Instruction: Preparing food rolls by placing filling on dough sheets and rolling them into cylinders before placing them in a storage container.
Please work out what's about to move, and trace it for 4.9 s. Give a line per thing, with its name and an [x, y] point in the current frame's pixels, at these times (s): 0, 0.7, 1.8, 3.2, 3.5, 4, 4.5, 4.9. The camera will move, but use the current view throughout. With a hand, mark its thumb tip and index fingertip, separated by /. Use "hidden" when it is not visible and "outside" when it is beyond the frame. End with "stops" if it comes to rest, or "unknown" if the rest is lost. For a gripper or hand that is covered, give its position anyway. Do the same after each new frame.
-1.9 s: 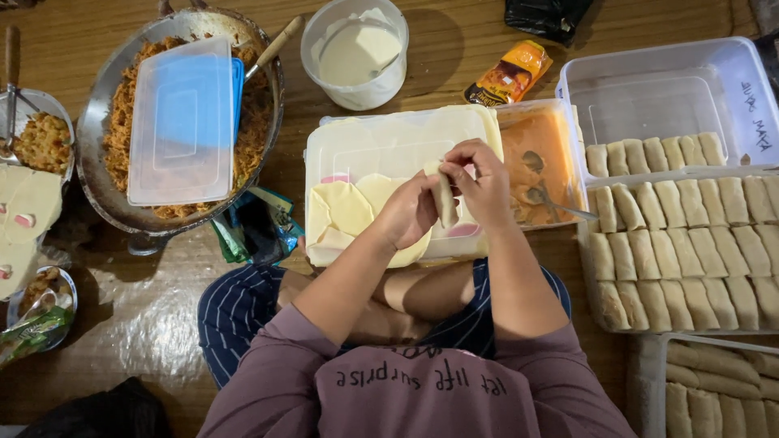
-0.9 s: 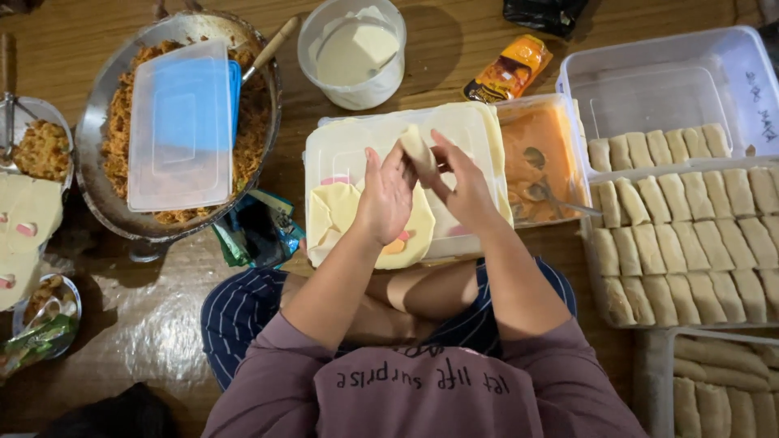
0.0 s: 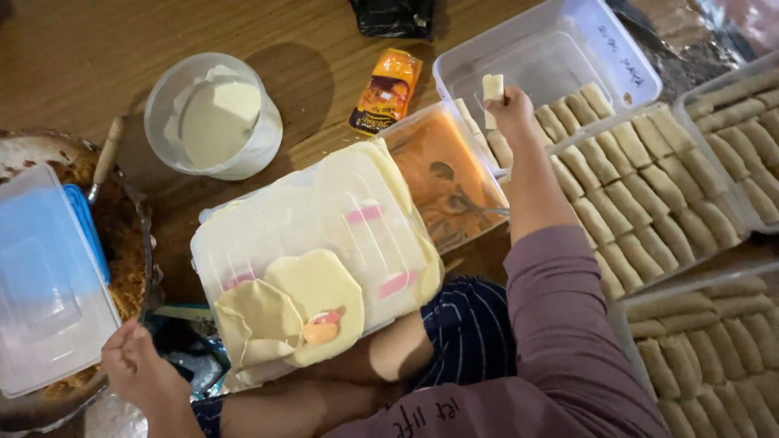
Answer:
pale filled dough roll: [493, 100] [474, 101] hidden hidden hidden hidden hidden hidden
pale filled dough roll: [257, 321] [257, 321] [281, 301] [279, 297] [278, 294] [284, 293] [284, 291] [277, 279]
left hand: [138, 333]/[130, 325] [177, 309]/[167, 300] [272, 325]/[268, 320] [305, 350]/[300, 335] [312, 347]/[303, 328] [311, 346]/[302, 330] [278, 323]/[275, 319] [271, 300]/[261, 292]
right hand: [489, 107]/[494, 106] [499, 93]/[497, 81] [291, 336]/[288, 338] [294, 303]/[290, 293] [292, 306]/[290, 299] [299, 297]/[291, 289] [299, 324]/[290, 308] [285, 298]/[280, 292]

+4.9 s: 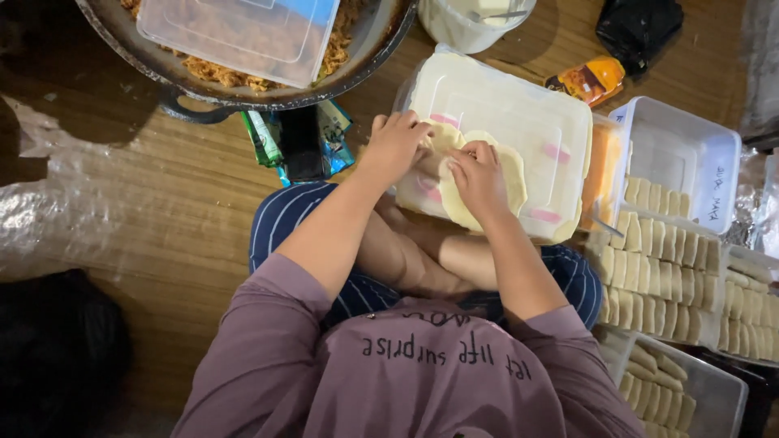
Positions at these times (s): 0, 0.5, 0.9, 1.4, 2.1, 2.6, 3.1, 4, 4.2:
left hand: [425, 157]/[423, 143] [425, 152]/[427, 145] [431, 156]/[432, 146] [418, 158]/[417, 155] [417, 166]/[418, 154] [436, 130]/[438, 128] [438, 164]/[448, 141] [389, 117]/[446, 119] [389, 120]/[441, 121]
right hand: [450, 167]/[449, 158] [453, 164]/[450, 148] [452, 162]/[454, 150] [451, 172]/[445, 160] [447, 183]/[442, 160] [461, 153]/[458, 146] [454, 149]/[467, 119] [412, 196]/[438, 128] [412, 195]/[439, 127]

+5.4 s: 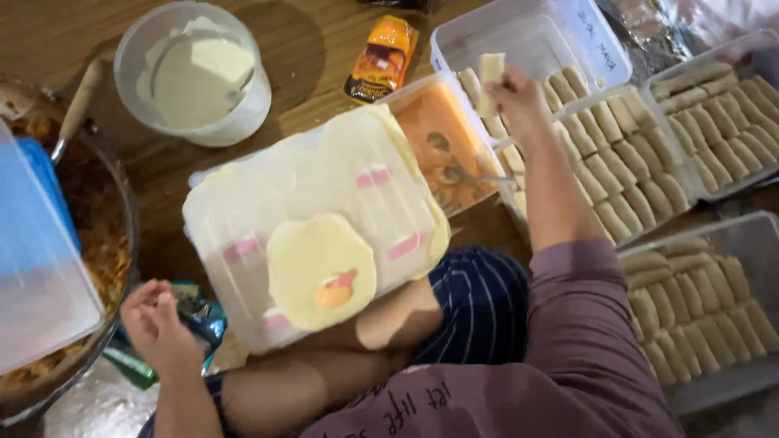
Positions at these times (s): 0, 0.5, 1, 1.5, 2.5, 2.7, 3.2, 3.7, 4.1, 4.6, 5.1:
pale filled dough roll: [491, 84] [492, 81] [453, 91] stops
pale filled dough roll: [321, 271] [321, 271] [321, 271] [287, 264] [290, 256] [285, 260] [288, 257] [282, 260] [280, 263] [281, 260] [275, 254]
left hand: [165, 300]/[152, 289] [160, 280]/[150, 269] [197, 276]/[187, 265] [290, 321]/[280, 314] [275, 313]/[265, 306] [263, 310]/[261, 305] [312, 307]/[296, 286] [269, 289]/[259, 280] [292, 304]/[281, 287] [295, 298]/[285, 283] [281, 287]/[269, 281]
right hand: [489, 92]/[489, 82] [491, 82]/[494, 76] [486, 65]/[485, 49] [332, 309]/[329, 295] [298, 301]/[286, 297] [326, 274]/[309, 267] [332, 262]/[330, 261] [304, 285]/[303, 287] [308, 298]/[302, 291] [309, 295]/[296, 277] [300, 278]/[290, 264]

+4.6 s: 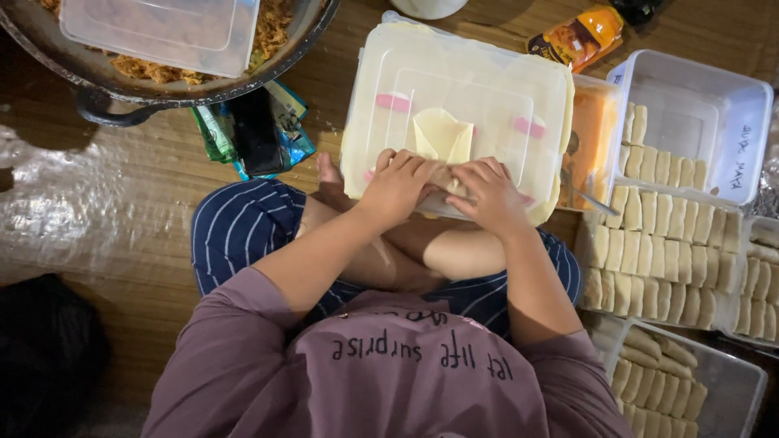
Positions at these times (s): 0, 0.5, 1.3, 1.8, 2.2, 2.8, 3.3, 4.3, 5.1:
pale filled dough roll: [443, 148] [447, 139] [450, 134] [455, 119] [466, 110] [448, 109] [555, 136] [696, 150] [696, 153]
clear rectangular plastic lid: [456, 123] [456, 123] [456, 123] [456, 123] [456, 123] [456, 123] [456, 123] [461, 145] [479, 147]
left hand: [436, 188]/[435, 170] [437, 170]/[430, 157] [431, 146]/[435, 125] [435, 111]/[433, 100] [443, 127]/[455, 99] [393, 81]/[465, 91] [452, 120]/[460, 90] [449, 56]/[452, 47] [390, 107]/[382, 119]
right hand: [448, 194]/[452, 172] [457, 175]/[460, 157] [458, 152]/[459, 127] [478, 122]/[477, 115] [471, 120]/[480, 92] [429, 158]/[458, 93] [550, 144]/[552, 115] [692, 159]/[702, 153] [593, 202]/[600, 197]

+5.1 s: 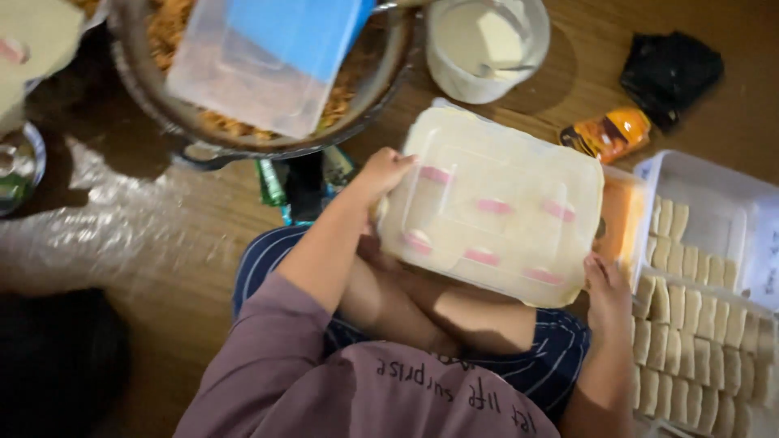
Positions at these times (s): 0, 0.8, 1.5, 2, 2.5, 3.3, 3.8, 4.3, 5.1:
clear rectangular plastic lid: [487, 204] [468, 121] [232, 74] stops
tray of dough sheets with sausage: [487, 209] [485, 227] [483, 208] [475, 210] [424, 213] [424, 213] [424, 213] [424, 213] hidden
tray of dough sheets with sausage: hidden hidden hidden hidden outside outside outside [299, 180] [480, 193]
left hand: [412, 161]/[403, 172] [356, 121]/[345, 98] [241, 115]/[195, 121] [400, 186]/[396, 209] [314, 203]/[311, 186] outside outside [317, 287]/[298, 256] outside
right hand: [590, 259]/[597, 256] [639, 289]/[625, 265] [594, 269]/[610, 265] [612, 258]/[568, 252] [588, 280]/[590, 282] [326, 280]/[345, 276] [334, 279]/[342, 261] [434, 251]/[404, 208] [646, 207]/[617, 211]

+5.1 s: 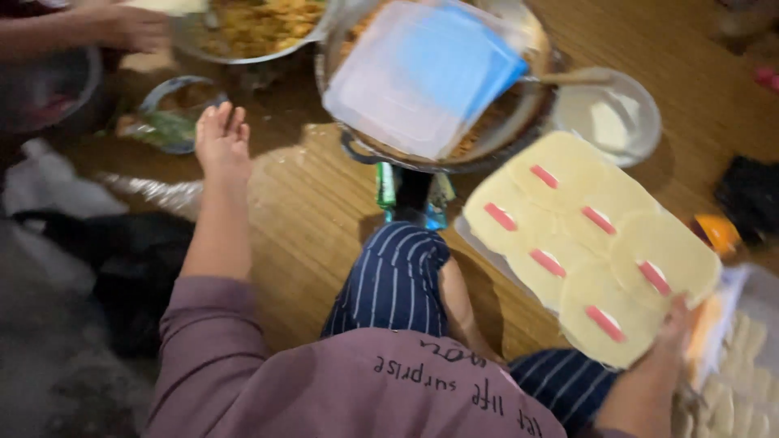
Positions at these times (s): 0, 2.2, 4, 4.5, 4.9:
tray of dough sheets with sausage: hidden [243, 35] [580, 248] [583, 239] [583, 239]
left hand: [212, 110]/[211, 112] [251, 129]/[248, 114] [498, 204]/[487, 199] unknown
right hand: [778, 313]/[738, 310] [739, 410]/[728, 406] [714, 309]/[680, 311] [722, 336]/[690, 326] [698, 319]/[657, 317]

